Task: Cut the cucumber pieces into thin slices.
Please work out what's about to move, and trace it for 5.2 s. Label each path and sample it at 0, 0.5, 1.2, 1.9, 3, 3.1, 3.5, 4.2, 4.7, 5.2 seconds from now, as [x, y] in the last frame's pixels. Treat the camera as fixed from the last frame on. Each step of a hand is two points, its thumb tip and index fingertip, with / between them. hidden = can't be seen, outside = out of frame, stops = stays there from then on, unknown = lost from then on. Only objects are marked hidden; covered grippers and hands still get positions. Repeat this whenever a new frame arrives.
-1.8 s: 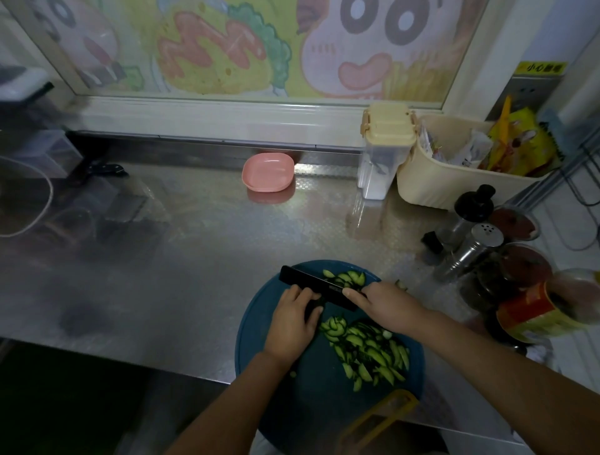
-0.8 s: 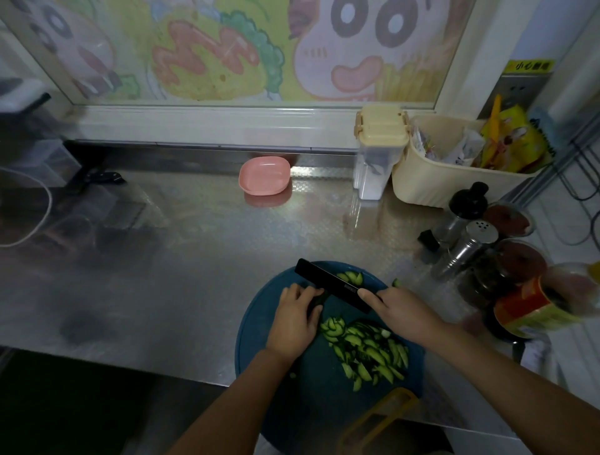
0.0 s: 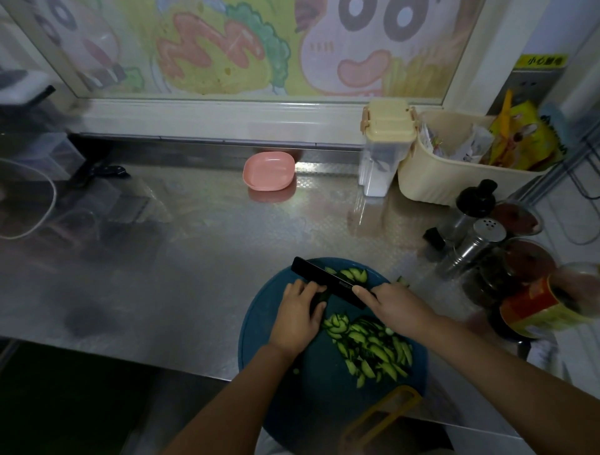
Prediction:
black kitchen knife: [337, 285] [353, 291] [344, 288] [350, 290] [335, 289] [343, 291] [348, 292] [339, 291] [344, 292] [346, 293]
right hand: [354, 287]/[381, 314] [371, 292]/[399, 322] [361, 288]/[389, 315] [368, 292]/[395, 323] [351, 286]/[380, 311] [361, 290]/[390, 315] [367, 293]/[395, 323] [357, 291]/[388, 315] [361, 292]/[389, 318] [364, 294]/[391, 322]

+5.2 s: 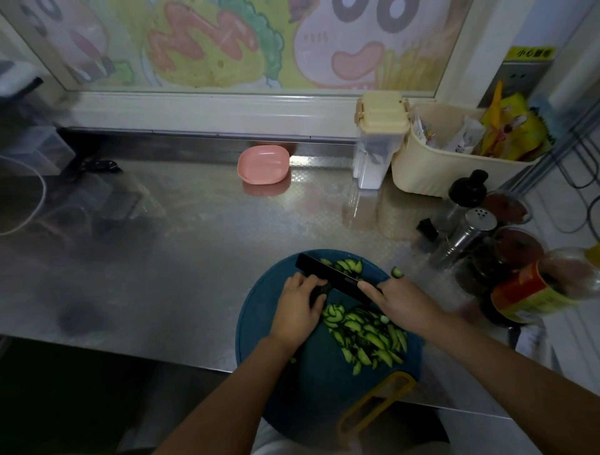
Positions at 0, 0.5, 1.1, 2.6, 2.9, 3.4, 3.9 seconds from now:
black kitchen knife: [342, 282] [348, 280] [339, 281] [329, 280] [342, 282] [338, 282] [330, 282]
left hand: [324, 293]/[325, 280] [324, 293]/[325, 282] [324, 292]/[323, 283] [323, 292]/[321, 288] stops
right hand: [360, 283]/[387, 310] [368, 281]/[397, 308] [356, 283]/[381, 308] [346, 281]/[373, 305] [360, 284]/[385, 308] [357, 282]/[383, 309] [347, 282]/[375, 307]

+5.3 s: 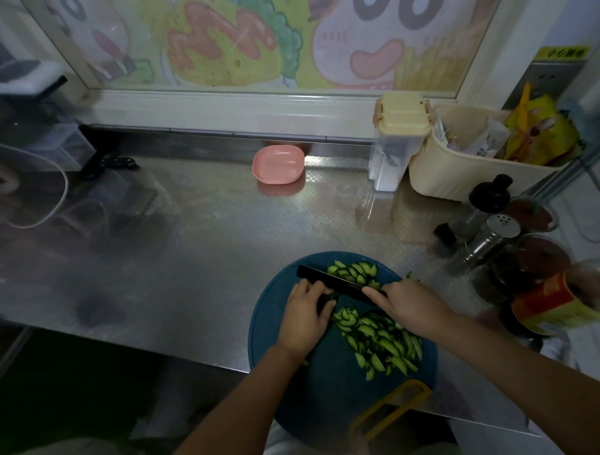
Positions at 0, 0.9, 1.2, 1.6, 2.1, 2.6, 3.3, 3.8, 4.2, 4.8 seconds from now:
black kitchen knife: [346, 288] [350, 288] [347, 289] [354, 289] [360, 285] [351, 287] [359, 288] [352, 289] [359, 290] [343, 288]
right hand: [363, 288]/[392, 310] [370, 289]/[396, 314] [364, 289]/[391, 313] [373, 289]/[398, 315] [380, 286]/[407, 311] [369, 287]/[396, 312] [380, 289]/[409, 317] [371, 289]/[399, 315] [381, 291]/[408, 320] [361, 288]/[388, 312]

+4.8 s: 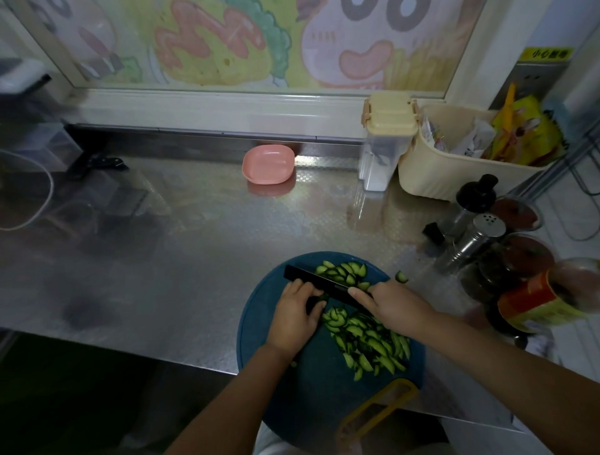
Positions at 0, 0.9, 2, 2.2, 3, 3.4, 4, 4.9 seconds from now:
black kitchen knife: [332, 288] [337, 291] [352, 291] [350, 290] [351, 292] [343, 293] [352, 291] [347, 291]
left hand: [322, 301]/[318, 297] [322, 302]/[316, 301] [323, 304]/[325, 294] [323, 303]/[325, 294] [324, 304]/[322, 298] [323, 304]/[322, 300] [322, 303]/[328, 289] [322, 302]/[325, 294]
right hand: [349, 288]/[376, 312] [356, 290]/[386, 314] [374, 292]/[402, 316] [372, 291]/[398, 315] [374, 293]/[405, 316] [363, 290]/[393, 310] [373, 292]/[401, 314] [366, 291]/[394, 316]

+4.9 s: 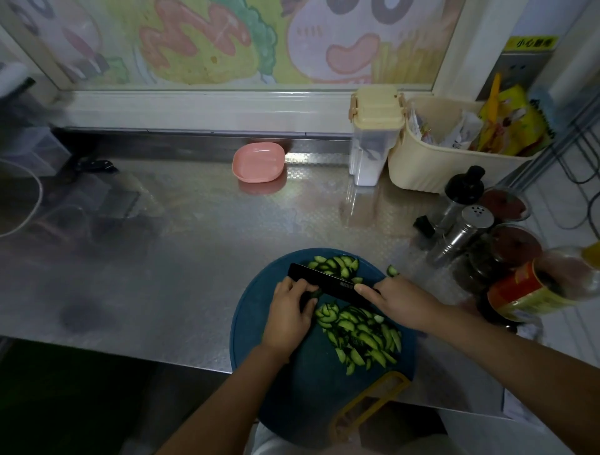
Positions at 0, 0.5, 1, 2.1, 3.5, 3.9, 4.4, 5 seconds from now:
left hand: [314, 299]/[316, 290] [314, 301]/[317, 292] [316, 295]/[318, 287] [310, 297]/[315, 284] [311, 304]/[315, 294] [312, 297]/[314, 288] [311, 302]/[315, 292] [305, 308]/[305, 293]

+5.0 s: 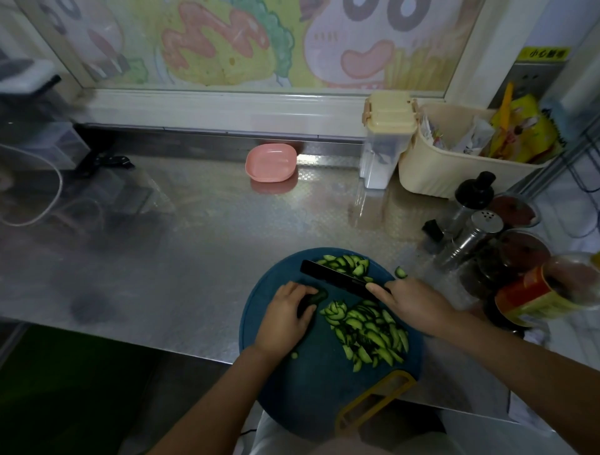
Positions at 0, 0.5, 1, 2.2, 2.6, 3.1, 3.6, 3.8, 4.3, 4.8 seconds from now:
black kitchen knife: [349, 283] [350, 281] [361, 288] [356, 281] [355, 282] [359, 283] [353, 283] [348, 285] [354, 285] [356, 282]
dark green cucumber piece: [313, 299] [312, 295] [316, 292] [318, 292] [317, 293] [317, 293] [316, 293] [314, 294] [314, 293] [292, 324]
left hand: [314, 305]/[315, 290] [310, 300]/[314, 284] [315, 298]/[319, 282] [319, 296]/[320, 282] [318, 297]/[319, 284] [317, 297]/[318, 285] [317, 297]/[318, 287] [318, 297]/[318, 288] [319, 295]/[317, 287] [360, 301]/[354, 294]
right hand: [368, 285]/[394, 307] [371, 283]/[396, 299] [386, 292]/[410, 311] [377, 283]/[404, 302] [376, 281]/[407, 299] [380, 284]/[410, 302] [375, 283]/[403, 302] [366, 280]/[399, 296] [376, 284]/[404, 305] [378, 283]/[406, 309]

